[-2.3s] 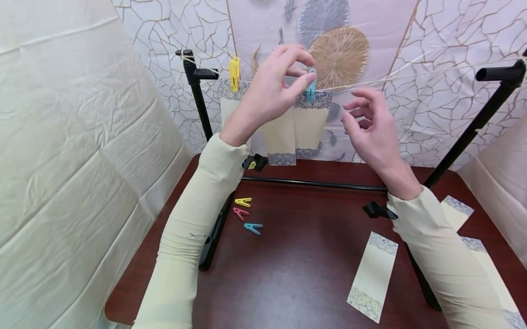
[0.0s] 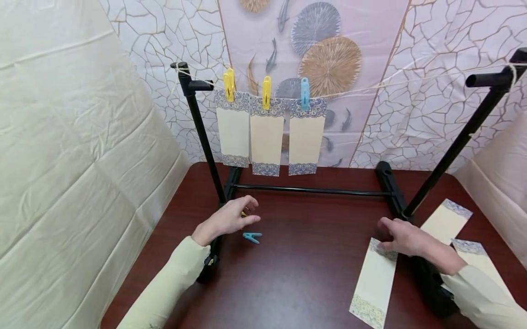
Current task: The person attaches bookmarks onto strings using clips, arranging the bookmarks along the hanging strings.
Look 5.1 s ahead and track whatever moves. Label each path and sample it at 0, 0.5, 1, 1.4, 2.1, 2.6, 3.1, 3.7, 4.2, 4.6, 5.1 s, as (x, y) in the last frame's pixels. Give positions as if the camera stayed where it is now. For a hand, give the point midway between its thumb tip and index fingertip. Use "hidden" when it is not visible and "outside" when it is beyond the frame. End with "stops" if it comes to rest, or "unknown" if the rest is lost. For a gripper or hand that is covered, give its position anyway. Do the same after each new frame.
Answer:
blue clothespin: (252, 237) (252, 237) (255, 238) (257, 238) (264, 233) (272, 223) (280, 205) (288, 189) (298, 170) (313, 152) (328, 134)
off-white bookmark with patterned ends: (375, 281) (375, 281) (374, 282) (373, 282) (395, 271) (395, 255) (390, 239) (375, 226) (367, 212) (362, 200) (355, 186)
left hand: (264, 212) (266, 229) (264, 238) (266, 239) (272, 235) (283, 223) (290, 206) (297, 188) (305, 166) (318, 148) (332, 128)
right hand: (381, 238) (385, 248) (387, 251) (385, 250) (389, 227) (388, 204) (382, 197) (373, 185) (369, 173) (366, 162) (363, 149)

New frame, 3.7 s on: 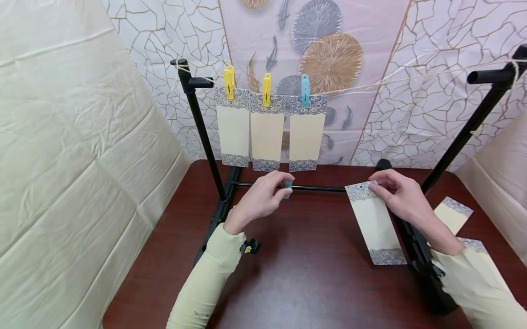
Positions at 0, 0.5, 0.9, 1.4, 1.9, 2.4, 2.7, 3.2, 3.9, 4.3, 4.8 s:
blue clothespin: (288, 186) (298, 167) (312, 149) (327, 131) (350, 104) (350, 86) (351, 85) (351, 91) (348, 93) (347, 95) (346, 90)
off-white bookmark with patterned ends: (375, 224) (367, 210) (362, 198) (355, 184) (350, 165) (348, 156) (347, 148) (346, 142) (342, 138) stops
left hand: (297, 185) (305, 164) (318, 145) (332, 126) (355, 94) (355, 73) (358, 71) (358, 78) (358, 80) (355, 84) (336, 94)
right hand: (374, 183) (370, 171) (366, 159) (363, 146) (361, 127) (359, 118) (360, 110) (362, 102) (363, 98) (376, 104) (396, 136)

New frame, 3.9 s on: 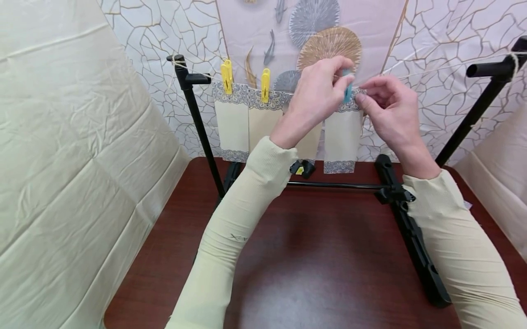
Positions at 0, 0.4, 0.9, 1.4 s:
left hand: (358, 75) (355, 79) (336, 89) (311, 124)
right hand: (362, 93) (376, 99) (396, 132) (414, 161)

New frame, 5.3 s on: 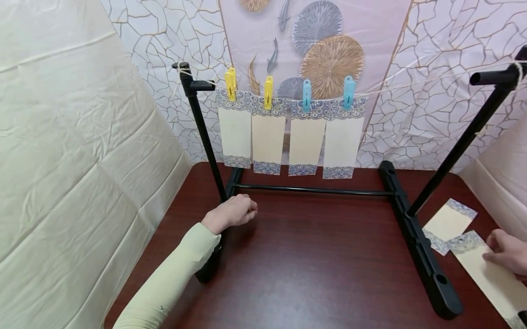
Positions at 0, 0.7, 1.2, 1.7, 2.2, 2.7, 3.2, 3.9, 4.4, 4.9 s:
cream bookmark with patterned ends: hidden hidden (475, 252) (456, 238) (432, 221) (412, 208) (397, 187) (390, 169) (388, 155) (386, 149)
red clothespin: hidden hidden hidden hidden (313, 167) (329, 161) (352, 136) (385, 101) (394, 87) (396, 86)
left hand: (261, 213) (272, 199) (284, 192) (301, 183) (319, 169) (339, 154) (365, 129) (390, 87) (398, 72) (397, 71)

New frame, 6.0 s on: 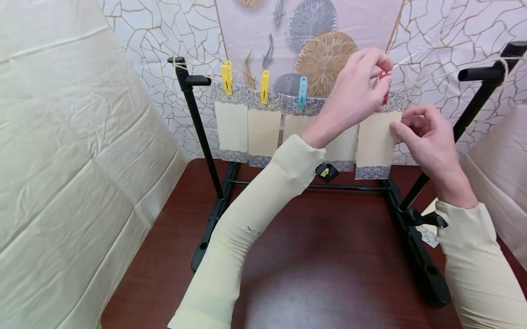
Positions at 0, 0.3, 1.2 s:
left hand: (392, 77) (387, 81) (321, 127)
right hand: (399, 123) (409, 127) (429, 171)

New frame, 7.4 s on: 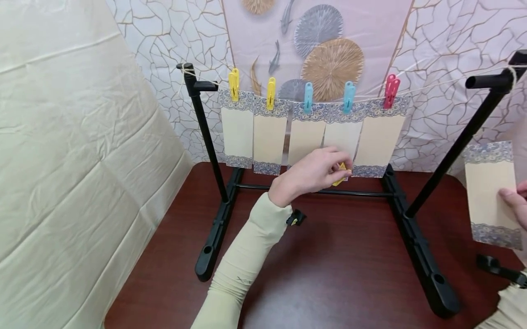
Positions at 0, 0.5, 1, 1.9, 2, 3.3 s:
cream bookmark with patterned ends: hidden hidden hidden (432, 156) (430, 154) (422, 142)
yellow clothespin: (340, 174) (354, 146) (373, 120) (405, 87) (420, 70) (432, 87)
left hand: (354, 174) (368, 153) (386, 127) (414, 74) (422, 59) (430, 69)

